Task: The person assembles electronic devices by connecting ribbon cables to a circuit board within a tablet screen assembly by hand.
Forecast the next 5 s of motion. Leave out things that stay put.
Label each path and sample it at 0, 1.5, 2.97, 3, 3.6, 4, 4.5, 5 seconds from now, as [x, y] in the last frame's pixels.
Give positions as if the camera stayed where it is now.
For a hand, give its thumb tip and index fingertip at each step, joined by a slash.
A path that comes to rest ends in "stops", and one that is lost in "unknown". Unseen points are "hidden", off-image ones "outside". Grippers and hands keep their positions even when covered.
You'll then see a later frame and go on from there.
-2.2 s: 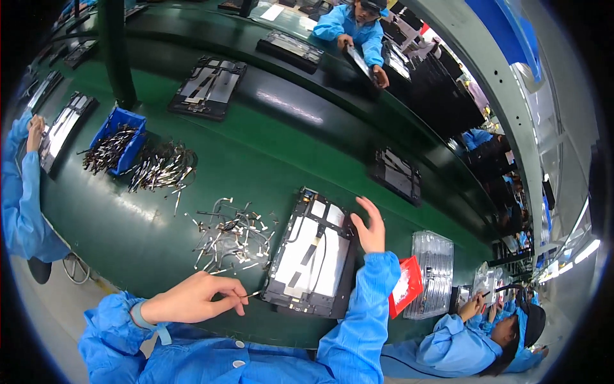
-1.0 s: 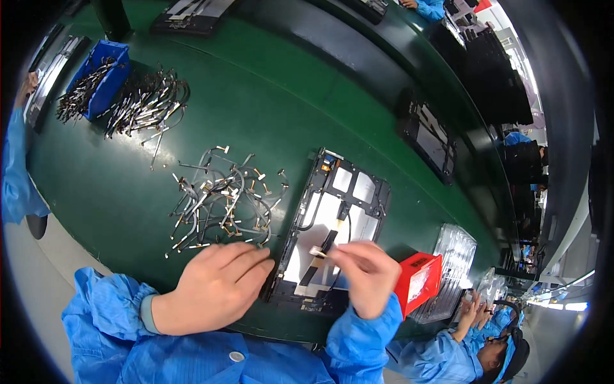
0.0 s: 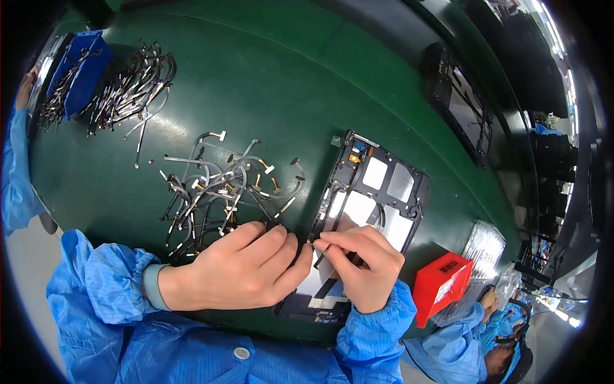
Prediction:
thin black ribbon cable: [322, 253] [338, 218] [343, 211] [343, 211] [341, 209] [342, 213] [338, 226] [338, 226]
left hand: [287, 263]/[298, 246] [313, 265]/[303, 261] [313, 264]/[304, 261] [313, 264]/[304, 261] [311, 264]/[300, 261] [308, 265]/[303, 261] [277, 254]/[298, 244] [273, 245]/[301, 225]
right hand: [324, 246]/[325, 233] [344, 222]/[350, 211] [352, 207]/[364, 191] [351, 208]/[363, 195] [346, 200]/[357, 194] [355, 232]/[357, 206] [388, 266]/[411, 244] [383, 264]/[406, 245]

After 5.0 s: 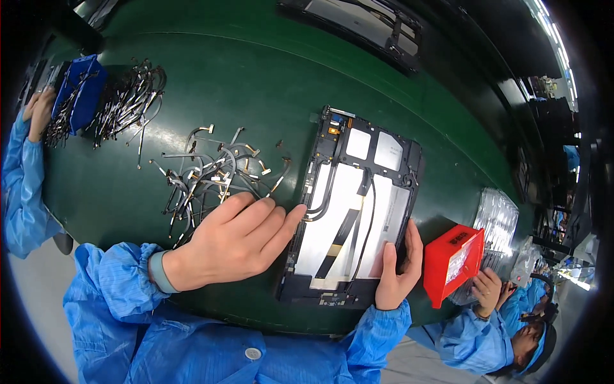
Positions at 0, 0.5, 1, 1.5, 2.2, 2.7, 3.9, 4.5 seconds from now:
open tablet screen assembly: [352, 208] [356, 208] [382, 208] [380, 199] [432, 72] [419, 45] outside outside
open tablet screen assembly: [355, 25] [355, 25] [355, 25] [355, 25] [315, 1] [310, 9] [369, 233] [345, 210]
thin black ribbon cable: [325, 199] [325, 199] [342, 196] [339, 166] hidden hidden hidden hidden
left hand: [271, 229]/[294, 206] [275, 259]/[306, 205] [293, 227]/[302, 172] [284, 191]/[290, 152] outside [241, 2]/outside [252, 234]/[257, 227] [258, 220]/[261, 211]
right hand: [389, 245]/[410, 223] [385, 249]/[418, 221] [403, 277]/[469, 242] [402, 269]/[472, 236] [453, 94]/[474, 90] [437, 79]/[456, 67] [396, 259]/[417, 235] [379, 226]/[414, 199]

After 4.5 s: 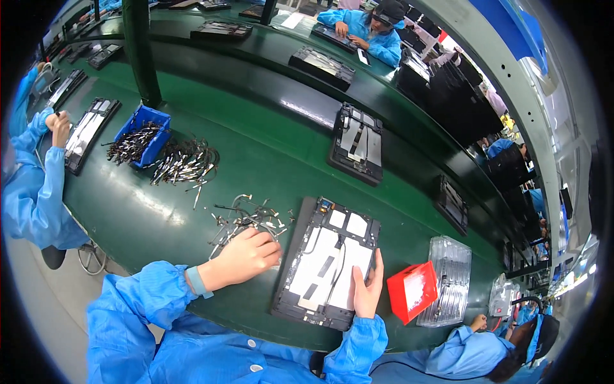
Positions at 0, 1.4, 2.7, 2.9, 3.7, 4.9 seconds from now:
thin black ribbon cable: hidden [289, 304] [296, 307] [297, 304] [302, 284] [305, 258]
left hand: [272, 262]/[275, 255] [277, 304]/[294, 292] [288, 312]/[296, 309] [289, 321]/[289, 311] [284, 298]/[294, 295] [269, 277]/[280, 263]
right hand: [353, 269]/[376, 249] [298, 296]/[296, 285] [300, 311]/[305, 300] [298, 314]/[298, 306] [419, 284]/[429, 273] [303, 263]/[305, 247]

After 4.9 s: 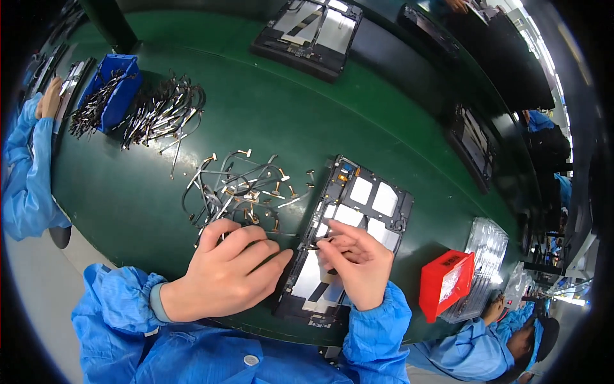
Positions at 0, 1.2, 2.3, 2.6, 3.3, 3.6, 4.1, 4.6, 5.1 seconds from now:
open tablet screen assembly: [345, 240] [345, 240] [345, 240] [345, 240] [345, 240] [345, 240] [343, 240] [355, 274] [289, 258]
thin black ribbon cable: [324, 240] [322, 245] [330, 228] [329, 228] [325, 221] [326, 225] [322, 226] [311, 267] [242, 230]
left hand: [271, 270]/[287, 254] [276, 263]/[292, 247] [305, 270]/[296, 262] [305, 265]/[300, 261] [302, 260]/[295, 261] [302, 268]/[300, 263] [283, 301]/[295, 260] [271, 291]/[281, 242] [222, 258]/[227, 221]
right hand: [320, 247]/[326, 224] [324, 251]/[328, 227] [338, 230]/[339, 219] [336, 229]/[339, 218] [337, 228]/[345, 207] [341, 244]/[338, 213] [374, 282]/[398, 256] [380, 326]/[447, 294] [343, 305]/[423, 258]

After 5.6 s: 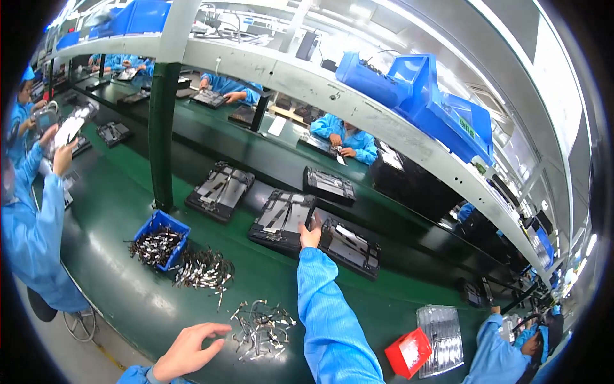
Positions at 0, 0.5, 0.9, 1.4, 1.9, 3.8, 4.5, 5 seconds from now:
open tablet screen assembly: [283, 221] [238, 210] stops
open tablet screen assembly: [349, 246] [340, 240] [345, 257] [330, 323] [325, 341] [329, 336] stops
thin black ribbon cable: hidden hidden hidden hidden hidden [314, 367] [315, 371] [332, 377]
left hand: [223, 342]/[228, 326] [295, 258]/[293, 245] [323, 270]/[318, 272] outside [288, 342]/[288, 338] [301, 377]/[315, 361] [314, 382]/[318, 372] outside/[332, 376]
right hand: [297, 222]/[313, 211] [368, 255]/[372, 246] [371, 265]/[374, 260] [356, 282]/[349, 276] [366, 312]/[368, 302] [314, 366]/[318, 356] [316, 376]/[319, 366] [385, 363]/[383, 360]

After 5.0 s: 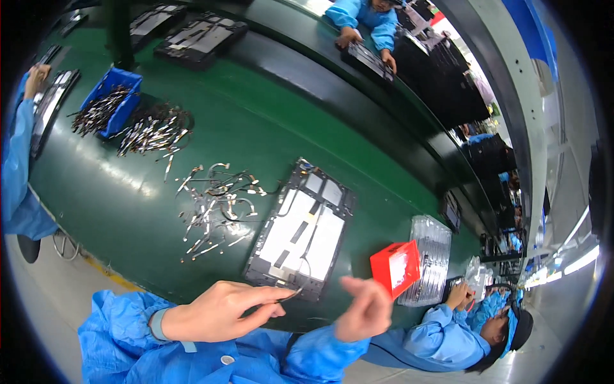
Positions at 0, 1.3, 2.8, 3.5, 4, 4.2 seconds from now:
thin black ribbon cable: [289, 297] [283, 222] [284, 214] [284, 214] [284, 212] [286, 210]
left hand: [275, 312]/[289, 296] [235, 248]/[242, 235] [262, 239]/[265, 230] [266, 237]/[259, 237] stops
right hand: [362, 287]/[361, 282] [291, 220]/[289, 211] [289, 213]/[292, 205] [290, 217]/[291, 207] [290, 209]/[295, 205] [291, 208]/[297, 202]

